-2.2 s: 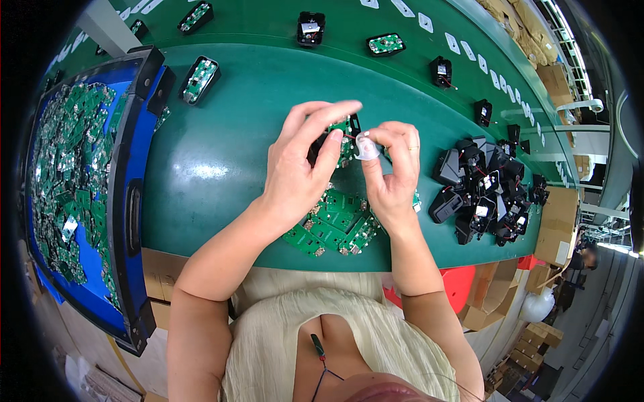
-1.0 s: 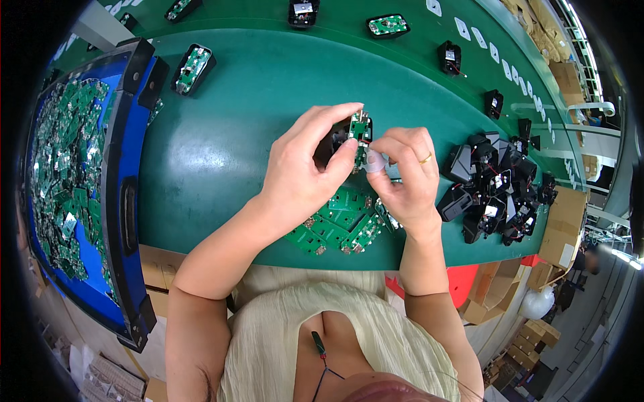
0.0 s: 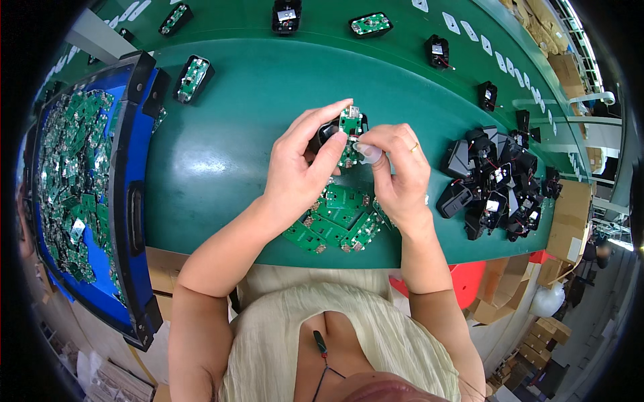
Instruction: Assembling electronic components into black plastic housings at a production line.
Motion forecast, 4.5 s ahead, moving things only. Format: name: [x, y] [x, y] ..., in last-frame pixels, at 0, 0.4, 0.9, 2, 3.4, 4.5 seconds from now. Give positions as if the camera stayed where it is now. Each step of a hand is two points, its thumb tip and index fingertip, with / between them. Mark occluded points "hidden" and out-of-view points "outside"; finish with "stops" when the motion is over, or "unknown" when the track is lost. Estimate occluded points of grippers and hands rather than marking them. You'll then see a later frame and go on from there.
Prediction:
black plastic housing: [334, 136] [333, 135] [348, 136] [348, 127] [351, 133] [342, 135]
left hand: [343, 134]/[349, 103] [344, 132]/[350, 100] [347, 142]/[357, 106] [351, 140]/[346, 93] [343, 133]/[354, 112] [346, 134]/[336, 102]
right hand: [366, 146]/[368, 137] [358, 144]/[368, 127] [360, 137]/[360, 123] [360, 139]/[376, 116] [368, 141]/[375, 137] [351, 142]/[360, 102]

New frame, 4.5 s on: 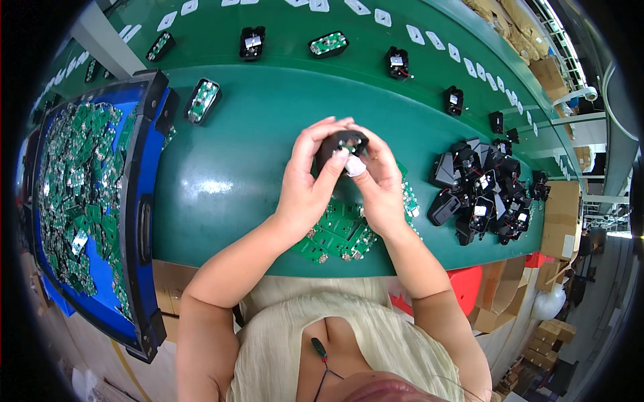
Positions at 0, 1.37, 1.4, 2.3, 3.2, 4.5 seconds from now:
black plastic housing: [341, 152] [403, 69] stops
green circuit board: [347, 150] [403, 68] stops
black plastic housing: [252, 43] [313, 91] [323, 94] [322, 143] [340, 162] [347, 162]
left hand: [345, 152]/[334, 123] [311, 133]/[294, 92] [321, 138]/[303, 94] [341, 156]/[352, 143] [354, 174]/[356, 168] [355, 167]/[357, 161]
right hand: [349, 159]/[355, 124] [334, 114]/[330, 70] [334, 119]/[338, 77] [387, 143]/[341, 124] [364, 151]/[361, 135] [370, 151]/[366, 143]

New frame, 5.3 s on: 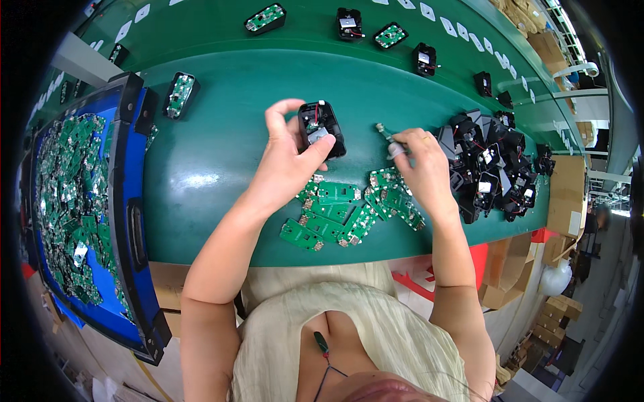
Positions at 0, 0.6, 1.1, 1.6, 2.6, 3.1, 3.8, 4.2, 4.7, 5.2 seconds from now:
black plastic housing: [321, 130] [314, 145] [317, 142] [318, 139] [316, 141] [320, 140] [322, 135] [323, 138] [322, 147] [322, 144]
green circuit board: [388, 139] [336, 135] [344, 129] [349, 126] [336, 128] [336, 133] [333, 126] [336, 128] [338, 142] [342, 139]
left hand: [327, 131]/[316, 104] [321, 129]/[313, 114] [319, 129]/[312, 114] [318, 129]/[311, 113] [317, 126]/[315, 108] [329, 133]/[331, 115] [341, 144]/[341, 132] [342, 149]/[339, 140] [332, 135]/[334, 133] [337, 145]/[337, 137]
right hand: [397, 149]/[399, 137] [360, 142]/[364, 130] [367, 134]/[372, 122] [368, 131]/[372, 121] [357, 129]/[360, 124] [351, 137]/[358, 117] [348, 150]/[354, 139] [349, 155]/[355, 144] [350, 146]/[356, 137] [350, 151]/[355, 141]

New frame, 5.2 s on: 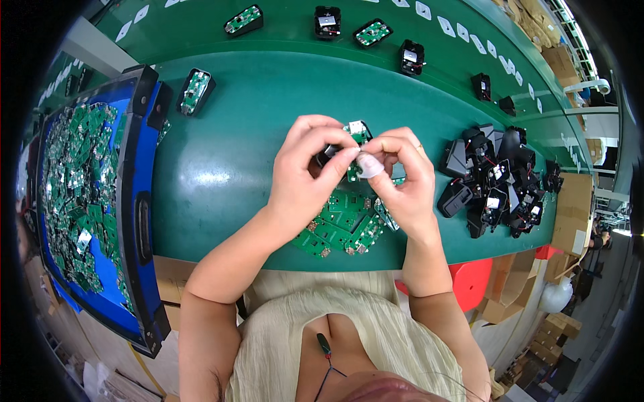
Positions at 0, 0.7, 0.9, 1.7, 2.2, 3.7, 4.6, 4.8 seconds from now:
black plastic housing: [338, 151] [330, 148] [329, 147] [333, 150] [339, 152] [351, 139] [343, 150] [342, 152]
left hand: [353, 153]/[353, 145] [344, 153]/[345, 121] [339, 153]/[345, 119] [347, 156]/[344, 116] [350, 158]/[352, 120] [342, 139]/[350, 116] [346, 141]/[346, 118] [347, 145]/[345, 120]
right hand: [365, 160]/[370, 150] [369, 159]/[375, 149] [368, 160]/[373, 148] [364, 156]/[370, 142] [365, 157]/[370, 142] [371, 152]/[372, 144] [344, 162]/[350, 121] [346, 162]/[352, 116]

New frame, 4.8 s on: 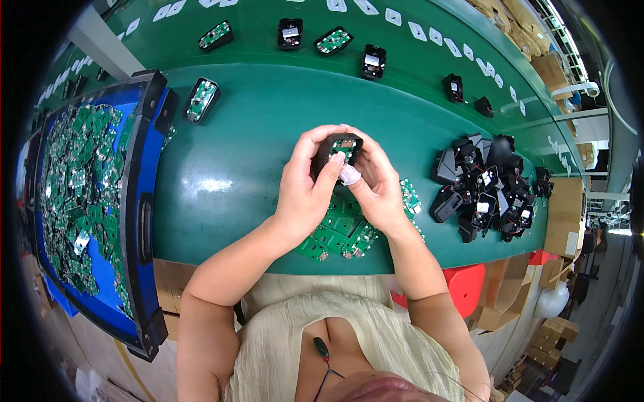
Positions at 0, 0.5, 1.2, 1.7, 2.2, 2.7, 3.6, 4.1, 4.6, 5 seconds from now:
black plastic housing: [339, 158] [366, 120] [395, 66] stops
green circuit board: [344, 154] [367, 112] [395, 64] stops
black plastic housing: [290, 34] [290, 34] [286, 36] [318, 101] [335, 135] [327, 146] [324, 147] [330, 151] [332, 152] [327, 161]
green circuit board: hidden hidden hidden hidden [387, 193] [387, 145] [355, 143] [344, 153] [348, 153] [350, 168]
left hand: [343, 153]/[341, 130] [345, 151]/[327, 113] [334, 149]/[322, 116] [326, 129]/[298, 81] [328, 133]/[326, 122] [327, 135]/[325, 127] [329, 137]/[324, 121] [340, 147]/[337, 133] [347, 152]/[352, 145] [351, 157]/[349, 150]
right hand: [342, 169]/[348, 127] [383, 122]/[377, 100] [290, 30]/[305, 27] [339, 90]/[322, 81] [402, 199]/[397, 180] [399, 157]/[396, 140] [377, 153]/[378, 138] [360, 154]/[368, 134] [367, 159]/[367, 150] [363, 164]/[366, 155]

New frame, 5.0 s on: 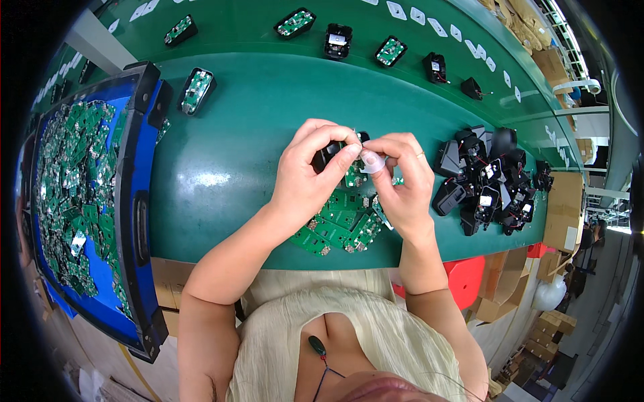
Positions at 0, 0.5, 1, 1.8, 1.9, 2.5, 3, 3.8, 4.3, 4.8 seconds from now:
black plastic housing: [334, 154] [346, 146] [346, 147] [347, 134] [349, 133] [351, 152] [339, 145] [355, 146] [358, 151] [356, 152]
green circuit board: [355, 161] [353, 147] [355, 144] [355, 139] [356, 138] [357, 148] [354, 160] [366, 149] stops
left hand: [356, 149]/[354, 141] [350, 153]/[352, 118] [350, 154]/[352, 117] [346, 145]/[345, 109] [347, 146]/[346, 108] [341, 147]/[344, 131] [344, 136]/[353, 127] [353, 142]/[359, 126] [364, 156]/[355, 120] [362, 155]/[357, 128]
right hand: [368, 156]/[372, 147] [370, 163]/[377, 154] [363, 165]/[369, 151] [375, 142]/[384, 124] [373, 145]/[382, 127] [380, 156]/[394, 147] [376, 166]/[392, 153] [376, 158]/[377, 150] [379, 165]/[377, 150] [375, 168]/[375, 150]

